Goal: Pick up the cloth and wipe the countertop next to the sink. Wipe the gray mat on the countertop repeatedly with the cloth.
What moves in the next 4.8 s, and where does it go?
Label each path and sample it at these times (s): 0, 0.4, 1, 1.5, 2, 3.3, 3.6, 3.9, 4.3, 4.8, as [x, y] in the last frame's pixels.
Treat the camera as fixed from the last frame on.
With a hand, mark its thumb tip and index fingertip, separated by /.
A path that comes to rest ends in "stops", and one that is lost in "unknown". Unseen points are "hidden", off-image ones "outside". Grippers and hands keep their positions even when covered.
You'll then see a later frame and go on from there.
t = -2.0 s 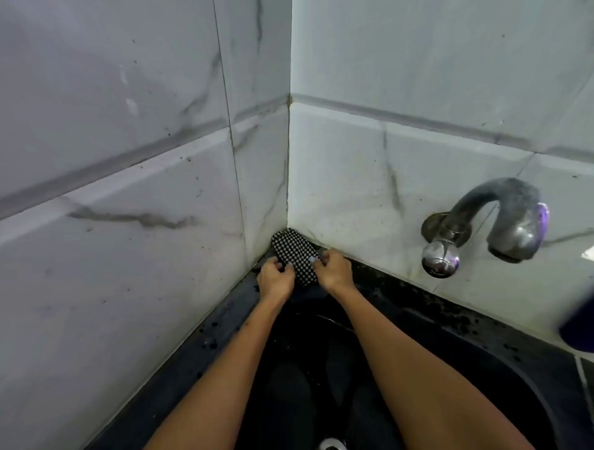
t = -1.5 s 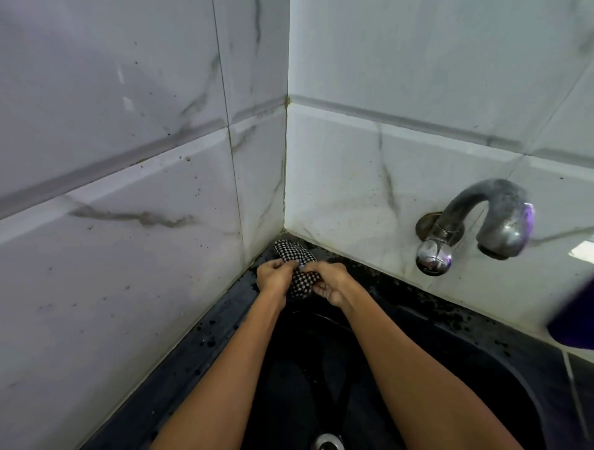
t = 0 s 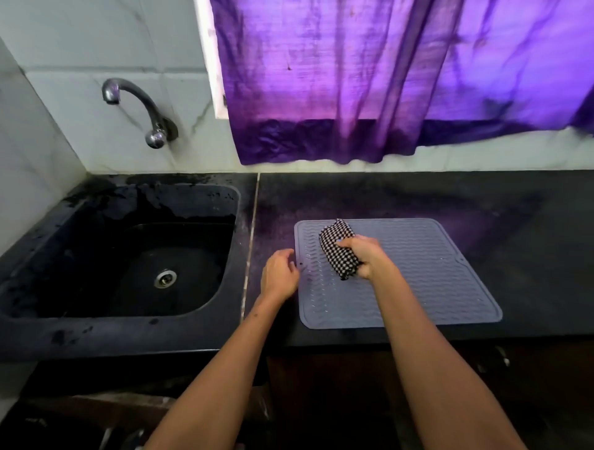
black-and-white checkered cloth: [340, 249] [347, 224] [307, 254] [325, 224] [311, 248] [321, 233] [320, 233] [338, 207] [320, 230] [347, 204]
left hand: [291, 262]/[290, 250] [297, 280]/[293, 259] [296, 270]/[290, 250] [297, 269]/[293, 246] [299, 267]/[292, 248] stops
right hand: [333, 248]/[335, 242] [344, 234]/[361, 212] [304, 272]/[312, 251] [326, 241]/[328, 221] [308, 263]/[308, 244] [323, 245]/[318, 230] [325, 248]/[316, 229] [344, 222]/[340, 208] [324, 244]/[316, 227] [352, 223]/[345, 206]

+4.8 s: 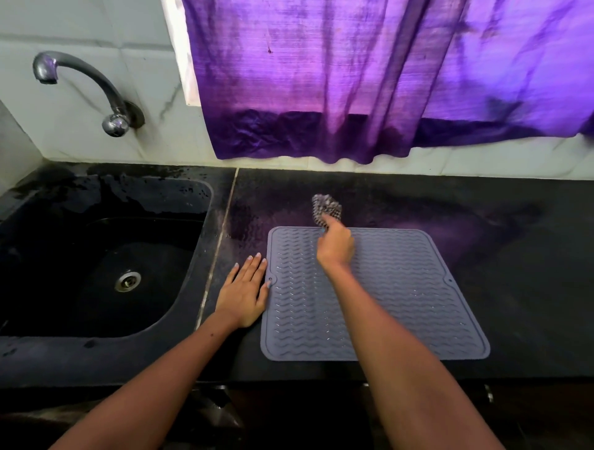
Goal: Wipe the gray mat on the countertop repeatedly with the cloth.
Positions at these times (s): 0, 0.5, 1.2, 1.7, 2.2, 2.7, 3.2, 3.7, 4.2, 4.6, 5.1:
black-and-white checkered cloth: [327, 212] [314, 233] [324, 237] [359, 211] [345, 236] [382, 215] [370, 232] [385, 238] [416, 229] [405, 238] [431, 221]
left hand: [267, 283]/[263, 256] [273, 267]/[263, 247] stops
right hand: [330, 235]/[324, 215] [329, 251]/[314, 234] [331, 263]/[319, 230] [367, 227]/[360, 208] [348, 254]/[347, 232] [383, 233]/[384, 211] [380, 248]/[372, 228] [391, 263]/[383, 229] [418, 230]/[412, 219] [410, 262]/[404, 228] [443, 237]/[435, 218]

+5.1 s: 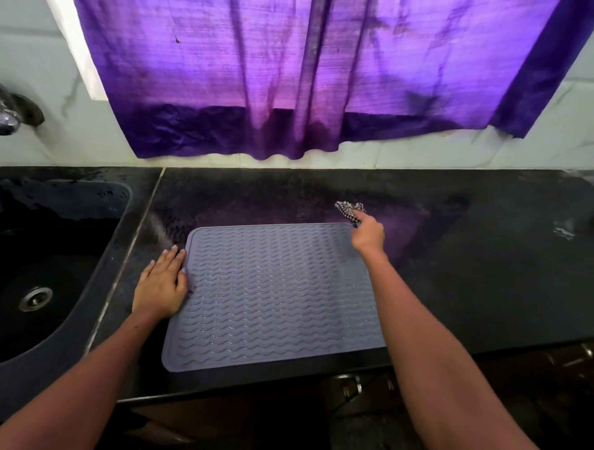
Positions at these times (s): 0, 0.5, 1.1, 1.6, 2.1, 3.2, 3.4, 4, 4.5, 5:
black-and-white checkered cloth: [352, 213] [359, 239] [353, 261] [357, 271] [356, 284] [377, 282] [315, 302] [319, 281] [292, 300] [266, 292]
left hand: [183, 271]/[180, 252] [183, 272]/[180, 252] [184, 271]/[180, 251] [183, 274]/[178, 256] [182, 280]/[177, 261] [179, 293]/[175, 273] [179, 293]/[175, 273] [179, 294]/[176, 272] [178, 299]/[175, 274] [172, 303]/[172, 280]
right hand: [363, 228]/[357, 210] [358, 239]/[350, 227] [361, 285]/[356, 252] [374, 290]/[368, 264] [359, 309]/[355, 274] [379, 305]/[379, 282] [310, 331]/[322, 294] [321, 299]/[323, 277] [280, 320]/[292, 291] [267, 307]/[276, 282]

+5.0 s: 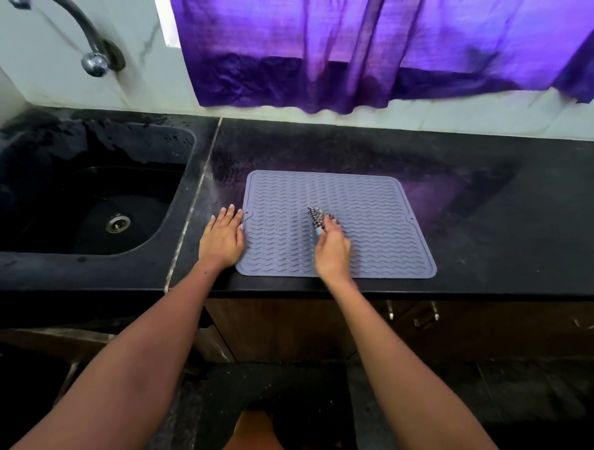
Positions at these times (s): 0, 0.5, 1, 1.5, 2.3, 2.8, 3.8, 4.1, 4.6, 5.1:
black-and-white checkered cloth: [321, 221] [309, 235] [275, 238] [279, 226] [258, 226] [246, 231] [258, 214] [261, 207] [270, 204] [290, 192]
left hand: [241, 225]/[238, 209] [240, 225]/[238, 209] [239, 226]/[239, 210] [236, 231]/[239, 212] [234, 236]/[238, 213] [228, 234]/[224, 211] [226, 231]/[224, 211] [231, 223]/[228, 206] [243, 212]/[240, 194] [247, 213]/[241, 195]
right hand: [322, 232]/[329, 214] [296, 252]/[307, 226] [258, 255]/[274, 228] [278, 239]/[284, 221] [261, 236]/[266, 219] [238, 254]/[241, 224] [256, 238]/[255, 207] [267, 210]/[266, 198] [270, 226]/[267, 197] [299, 196]/[303, 186]

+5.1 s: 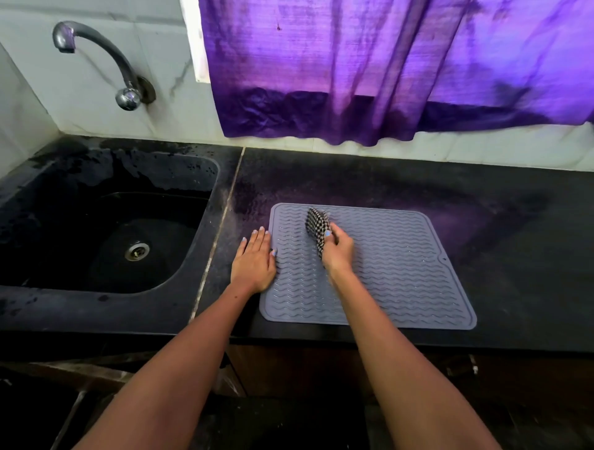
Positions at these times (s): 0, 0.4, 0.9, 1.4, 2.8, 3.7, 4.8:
black-and-white checkered cloth: [317, 229] [311, 240] [320, 239] [330, 243] [367, 241] [387, 245] [427, 235]
right hand: [327, 235]/[330, 223] [301, 256]/[312, 231] [324, 234]/[324, 222] [318, 261]/[329, 236] [361, 256]/[377, 233] [378, 262]/[389, 238] [438, 242]/[440, 238]

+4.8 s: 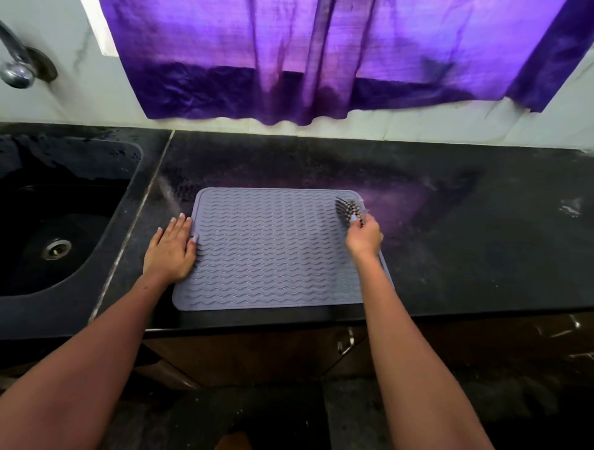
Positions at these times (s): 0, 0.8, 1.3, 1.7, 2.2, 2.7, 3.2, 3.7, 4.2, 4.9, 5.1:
black-and-white checkered cloth: [350, 212] [350, 223] [357, 232] [357, 228] [368, 249] [373, 241] [339, 258] [328, 244] [289, 258] [252, 263] [252, 261]
left hand: [193, 239]/[186, 218] [193, 237]/[185, 218] [194, 237]/[186, 218] [192, 236]/[185, 217] [193, 237]/[185, 218] [193, 237]/[185, 218] [192, 237]/[185, 219] [192, 240]/[184, 221] [192, 241]/[184, 221] [182, 249]/[184, 230] [177, 253]/[183, 231]
right hand: [358, 218]/[363, 214] [344, 237]/[358, 216] [345, 248]/[360, 227] [358, 239]/[360, 227] [354, 265]/[372, 242] [378, 251]/[386, 239] [317, 271]/[344, 249] [318, 256]/[337, 235] [270, 275]/[293, 249] [230, 281]/[255, 252] [232, 280]/[255, 250]

